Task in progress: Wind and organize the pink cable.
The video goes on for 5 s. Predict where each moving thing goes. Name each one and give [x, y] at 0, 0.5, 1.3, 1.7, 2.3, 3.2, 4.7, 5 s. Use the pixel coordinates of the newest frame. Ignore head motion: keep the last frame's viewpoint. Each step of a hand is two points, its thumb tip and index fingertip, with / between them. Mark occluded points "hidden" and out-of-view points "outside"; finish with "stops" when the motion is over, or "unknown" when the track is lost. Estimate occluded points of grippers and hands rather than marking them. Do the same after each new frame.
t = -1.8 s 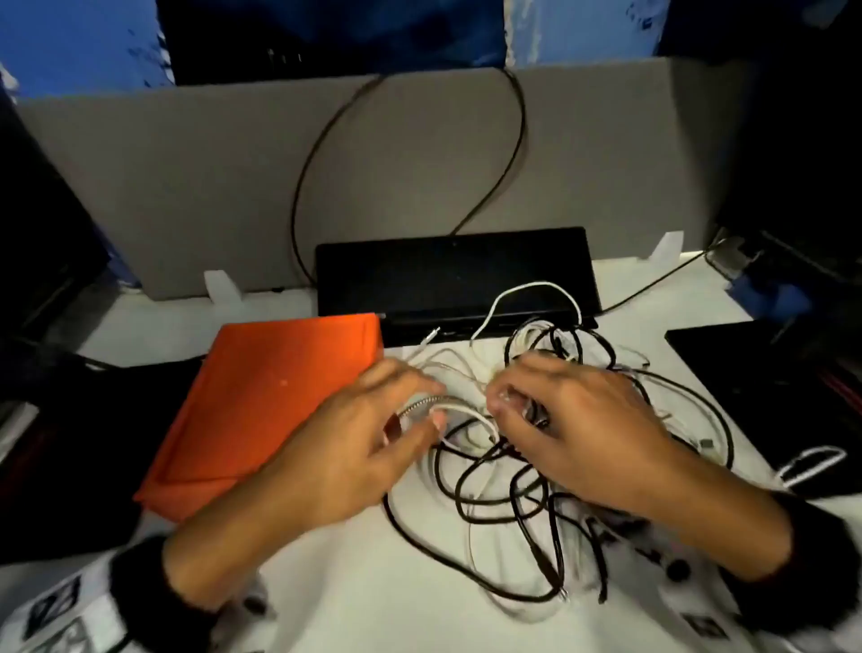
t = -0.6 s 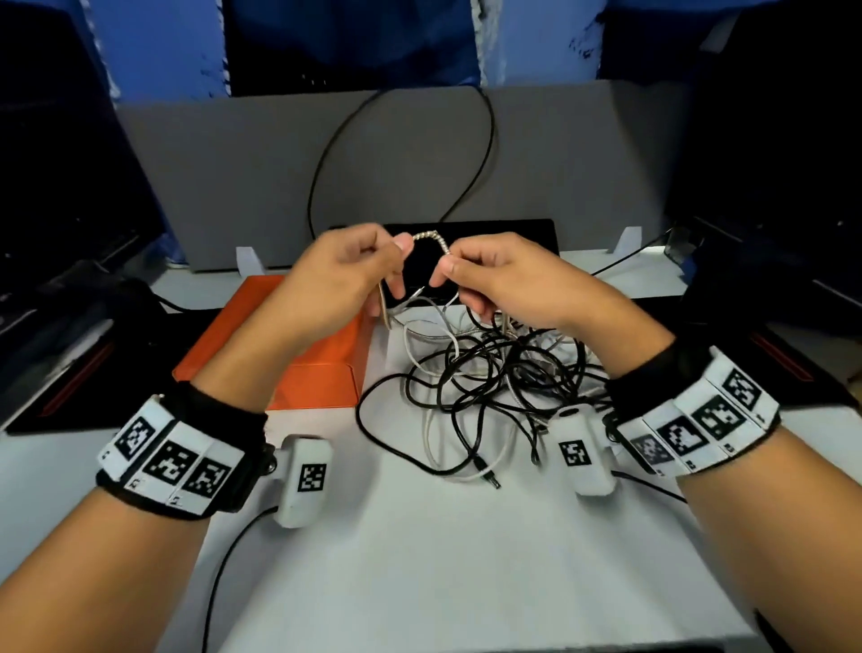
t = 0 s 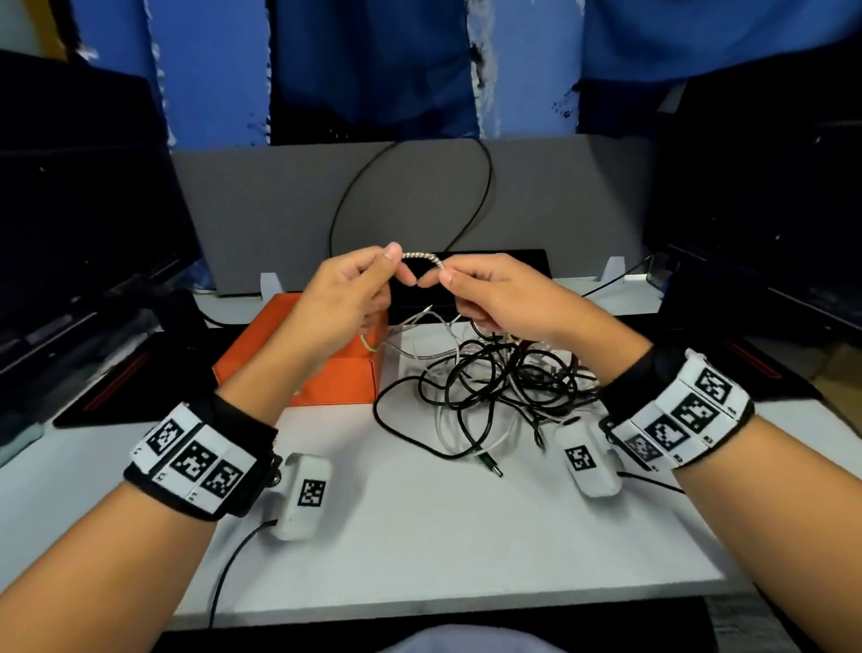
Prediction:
pink braided cable: [422, 256] [427, 264] [448, 294] [420, 273] [402, 258] [393, 259] [498, 190] [474, 179]
left hand: [396, 248]/[412, 285] [401, 251]/[410, 290] [429, 278]/[433, 317] [405, 256]/[437, 251] [396, 254]/[415, 229] [383, 271]/[406, 249] [384, 265]/[412, 277] [479, 315]/[487, 352]
right hand: [442, 273]/[418, 287] [457, 279]/[441, 284] [464, 300]/[462, 306] [455, 290]/[433, 264] [461, 331]/[432, 291] [475, 287]/[464, 274] [535, 165]/[531, 183] [518, 170]/[504, 185]

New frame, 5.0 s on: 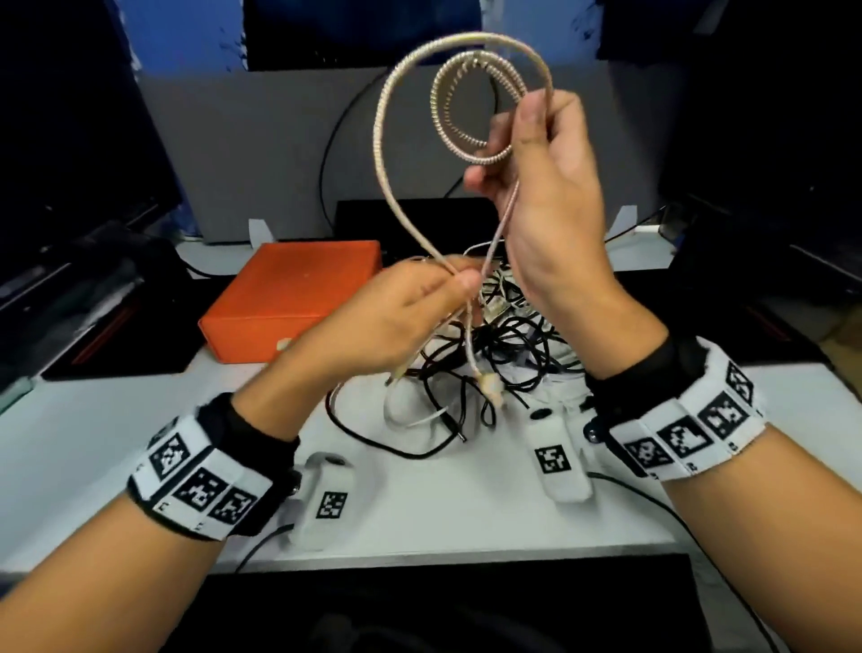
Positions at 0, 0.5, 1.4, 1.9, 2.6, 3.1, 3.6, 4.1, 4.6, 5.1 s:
pink braided cable: [471, 114] [429, 235] [459, 238] [433, 223] [465, 265] [414, 230] [409, 207] [446, 282] [422, 191] [448, 283]
left hand: [474, 275]/[481, 315] [435, 243]/[447, 279] [413, 205]/[424, 236] [394, 214]/[380, 251] [455, 263]/[488, 281] [396, 215]/[464, 258] [386, 166]/[438, 153] [474, 240]/[478, 312] [373, 136]/[428, 165] [463, 250]/[478, 295]
right hand: [524, 103]/[506, 122] [452, 226]/[404, 142] [499, 249]/[492, 251] [472, 233]/[465, 249] [464, 260]/[483, 257] [476, 235]/[465, 283] [470, 261]/[430, 233] [477, 248]/[483, 243] [499, 203]/[483, 252] [477, 267]/[485, 279]

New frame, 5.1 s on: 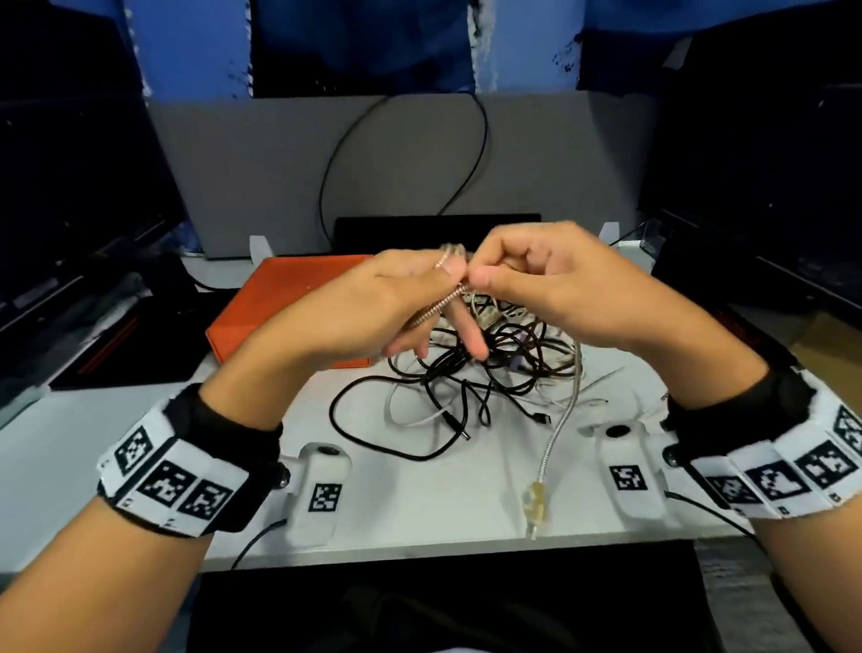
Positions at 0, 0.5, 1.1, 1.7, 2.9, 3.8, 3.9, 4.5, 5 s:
pink braided cable: [447, 289] [427, 292] [401, 237] [411, 309] [452, 282] [438, 291] [437, 289] [451, 308] [439, 267]
left hand: [461, 260]/[474, 300] [442, 234]/[443, 301] [405, 205]/[423, 195] [436, 277]/[436, 329] [450, 237]/[461, 269] [455, 281]/[439, 287] [444, 262]/[426, 279] [458, 265]/[452, 309] [423, 223]/[447, 251]
right hand: [473, 274]/[480, 286] [464, 238]/[461, 285] [421, 336]/[415, 348] [434, 276]/[419, 286] [476, 216]/[478, 271] [437, 246]/[451, 287] [440, 240]/[450, 279] [492, 295]/[466, 259] [473, 250]/[456, 245]

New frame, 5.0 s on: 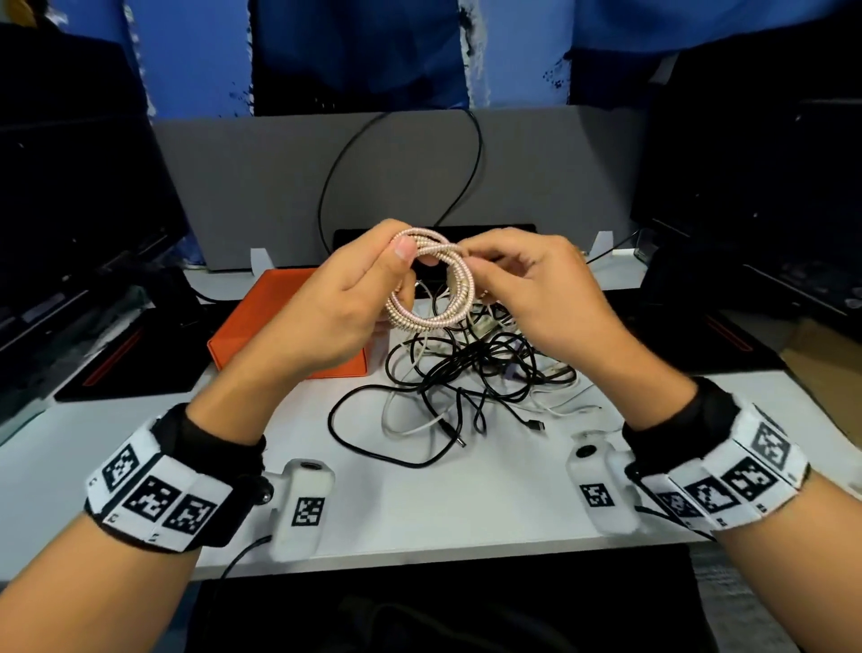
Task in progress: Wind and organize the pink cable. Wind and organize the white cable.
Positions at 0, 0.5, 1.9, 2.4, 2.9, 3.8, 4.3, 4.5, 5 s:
pink braided cable: [431, 280] [427, 283] [372, 304] [371, 293] [422, 299] hidden hidden [409, 313] [409, 313]
flat white cable: hidden hidden hidden hidden hidden [476, 248] [493, 181] [475, 220] [494, 263]
tangle of black and white cables: [465, 366] [465, 366] [465, 366] [514, 366] [537, 367] [540, 347] [542, 345] [550, 346] [564, 357]
left hand: [414, 239]/[438, 264] [423, 245]/[430, 249] [374, 279]/[390, 279] [373, 264]/[381, 268] [406, 280]/[419, 282] [479, 267]/[476, 276] [483, 296]/[485, 288] [489, 252]/[498, 261] [471, 303]/[485, 302]
right hand: [464, 263]/[448, 259] [454, 255]/[435, 286] [428, 314]/[413, 306] [472, 404]/[473, 368] [467, 363]/[480, 339] [519, 243]/[486, 267] [562, 127]/[535, 110] [520, 171]/[496, 162] [528, 360]/[525, 338]

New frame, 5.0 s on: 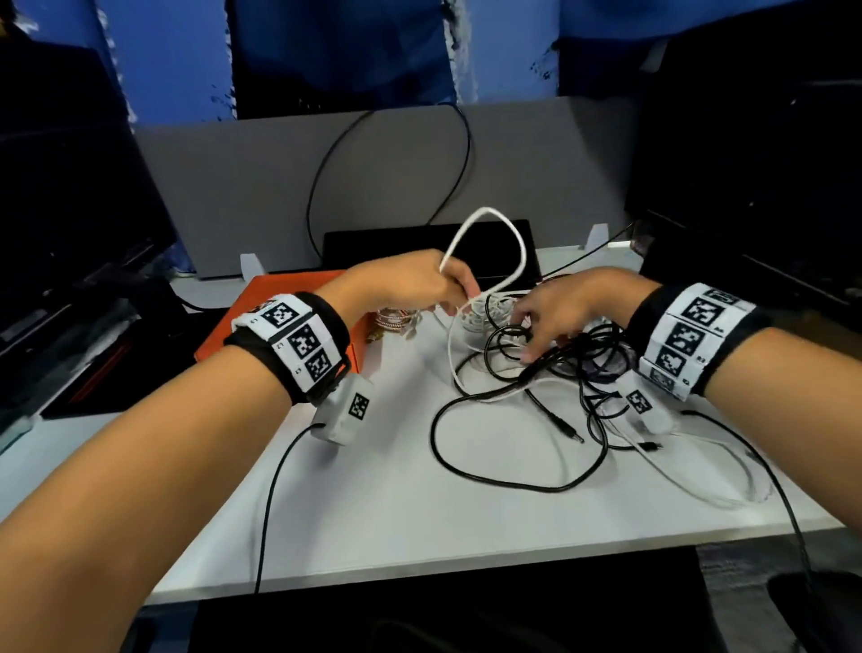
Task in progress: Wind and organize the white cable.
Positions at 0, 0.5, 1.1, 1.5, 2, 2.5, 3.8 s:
off-white USB cable: hidden hidden [541, 229] [546, 178] [554, 78] [486, 217] [426, 149]
flat white cable: [485, 263] [490, 292] [499, 303] [503, 283] [538, 324] [373, 404] [373, 404]
tangle of black and white cables: [559, 357] [561, 345] [551, 346] [556, 345] [557, 352] [523, 348] [523, 348]
left hand: [462, 304]/[477, 303] [461, 349]/[479, 347] [469, 351]/[492, 351] [488, 327]/[487, 306] [536, 359]/[528, 351] [479, 202]/[456, 242] [307, 83]/[329, 108]
right hand: [523, 361]/[519, 338] [552, 220]/[539, 235] [545, 217]/[560, 235] [543, 180]/[567, 190] outside/[582, 25] [479, 169]/[490, 196] [491, 157]/[502, 141]

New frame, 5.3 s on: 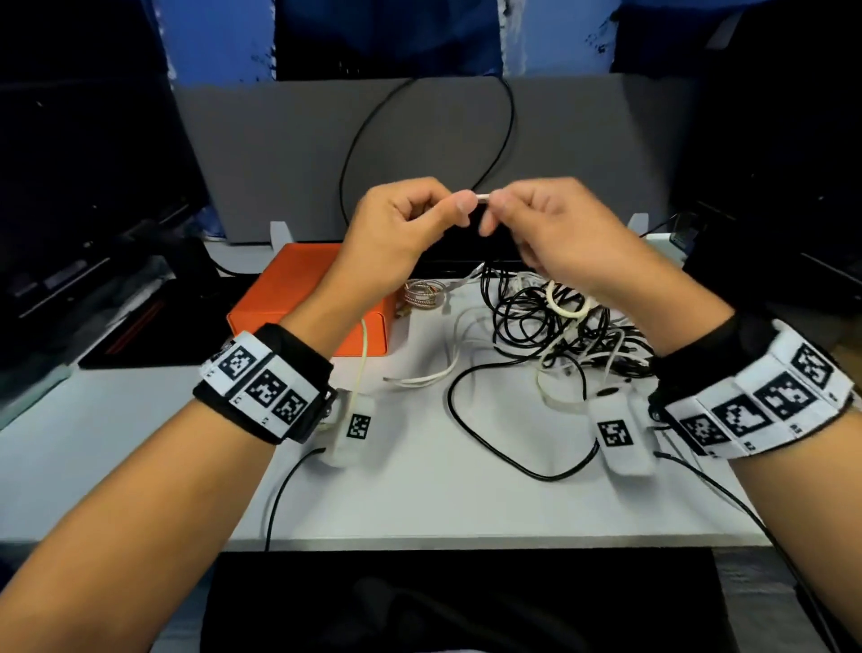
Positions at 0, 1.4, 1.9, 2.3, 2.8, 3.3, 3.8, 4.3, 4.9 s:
off-white USB cable: [482, 198] [468, 211] [456, 302] [435, 317] [457, 271] [445, 217] [452, 292] [444, 292] [410, 247]
left hand: [467, 195]/[456, 229] [410, 221]/[433, 246] [464, 265]/[470, 302] [458, 300]/[455, 345] [453, 257]/[460, 318] [408, 185]/[481, 216] [457, 270]/[467, 309] [463, 250]/[512, 286] [398, 182]/[440, 185]
right hand: [493, 194]/[481, 233] [525, 222]/[517, 231] [465, 307]/[476, 325] [454, 307]/[467, 333] [474, 248]/[488, 291] [483, 233]/[453, 234] [463, 295]/[480, 311] [479, 220]/[500, 266] [439, 321]/[453, 342]

